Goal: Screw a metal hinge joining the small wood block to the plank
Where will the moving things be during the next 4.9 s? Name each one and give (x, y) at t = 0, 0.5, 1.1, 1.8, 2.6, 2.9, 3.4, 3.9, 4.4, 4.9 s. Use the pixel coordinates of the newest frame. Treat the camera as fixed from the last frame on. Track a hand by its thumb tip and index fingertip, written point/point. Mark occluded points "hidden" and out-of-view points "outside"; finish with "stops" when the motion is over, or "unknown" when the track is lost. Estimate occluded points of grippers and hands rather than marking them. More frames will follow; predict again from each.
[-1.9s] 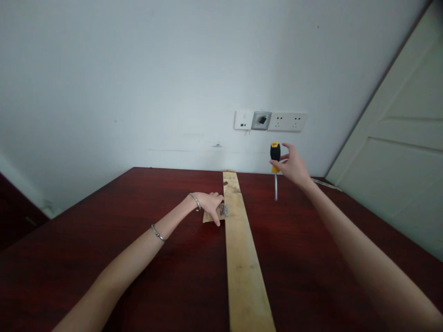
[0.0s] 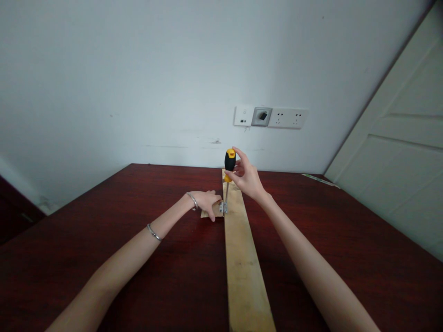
right hand: (227, 173)/(233, 148) (226, 173)/(231, 149) (225, 169)/(229, 149) (222, 159)/(226, 158) (223, 167)/(222, 160) (222, 168)/(219, 160) (223, 170)/(219, 157) (225, 170)/(219, 159) (222, 170)/(221, 155) (224, 168)/(221, 160)

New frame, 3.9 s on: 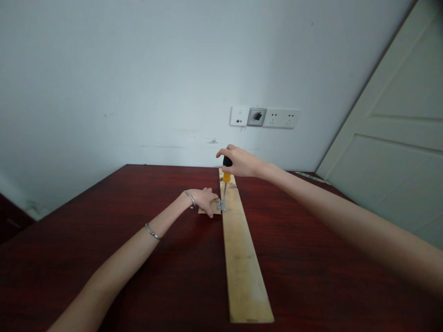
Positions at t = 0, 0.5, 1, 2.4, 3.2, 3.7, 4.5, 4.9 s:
yellow and black screwdriver: (226, 177) (227, 177) (228, 179) (252, 183) (253, 208) (251, 210) (250, 217) (250, 217)
right hand: (223, 168)/(216, 158) (220, 168)/(218, 154) (221, 167)/(218, 159) (245, 164)/(242, 158) (243, 194)/(245, 190) (242, 198)/(242, 191) (227, 203)/(220, 195) (225, 203)/(219, 196)

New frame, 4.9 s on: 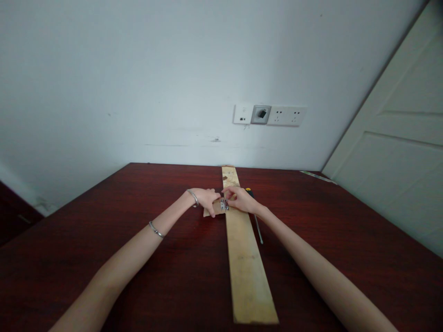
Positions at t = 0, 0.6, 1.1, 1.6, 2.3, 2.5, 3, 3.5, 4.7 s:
small metal screw: (224, 199) (225, 198) (226, 196) (231, 188) (230, 189) (230, 188) (194, 180) (150, 185) hidden
left hand: (213, 219)/(219, 201) (214, 219)/(219, 202) (213, 219)/(219, 202) (214, 220)/(219, 202) (227, 191)/(227, 195) (228, 191)/(228, 195) (191, 181)/(191, 184) (154, 187)/(151, 185) (192, 197)/(192, 192)
right hand: (229, 202)/(222, 194) (228, 201)/(223, 190) (229, 199)/(224, 186) (233, 188)/(232, 173) (231, 189)/(231, 171) (231, 189)/(230, 171) (244, 185)/(239, 179) (246, 190)/(242, 187) (243, 197)/(248, 184)

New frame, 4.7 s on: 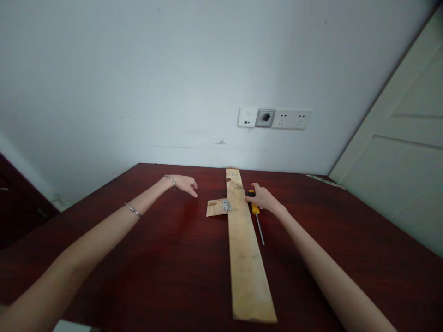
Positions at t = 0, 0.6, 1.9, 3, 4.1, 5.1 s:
yellow and black screwdriver: (257, 214) (258, 210) (238, 179) (231, 183) stops
left hand: (196, 197)/(196, 192) (221, 220)/(227, 201) stops
right hand: (246, 198)/(251, 186) (251, 197)/(251, 188) (235, 173)/(246, 152) (230, 178)/(238, 158) (228, 174)/(223, 162) (224, 174)/(220, 161)

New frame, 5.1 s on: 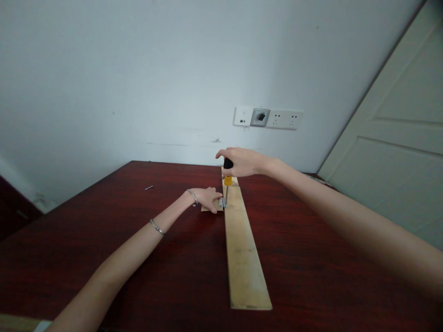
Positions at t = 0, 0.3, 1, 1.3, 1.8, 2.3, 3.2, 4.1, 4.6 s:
yellow and black screwdriver: (228, 181) (228, 181) (229, 181) (229, 181) (231, 178) (243, 173) (255, 212) stops
right hand: (222, 172)/(217, 159) (223, 171)/(219, 160) (223, 171)/(218, 161) (224, 171)/(219, 162) (231, 172)/(223, 156) (243, 159)/(241, 143) (244, 196)/(245, 183) (233, 202)/(227, 190) (228, 207)/(222, 195)

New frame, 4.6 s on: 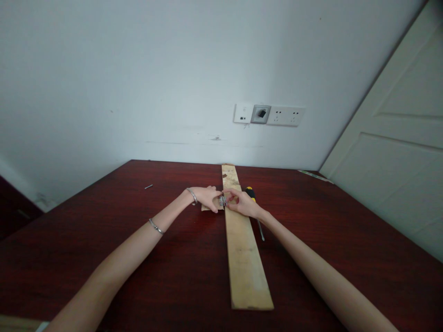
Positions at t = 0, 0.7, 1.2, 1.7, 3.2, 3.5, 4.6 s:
small metal screw: (224, 200) (224, 200) (224, 200) (226, 200) (234, 190) (233, 190) (230, 185)
left hand: (216, 214)/(221, 198) (216, 214)/(221, 199) (217, 214)/(220, 199) (217, 214)/(220, 199) (215, 216)/(221, 195) (215, 216)/(221, 195) (231, 190)/(231, 191)
right hand: (228, 205)/(222, 194) (227, 204)/(222, 193) (227, 203)/(222, 191) (228, 201)/(223, 187) (233, 190)/(234, 174) (233, 190)/(234, 174) (231, 187)/(233, 169)

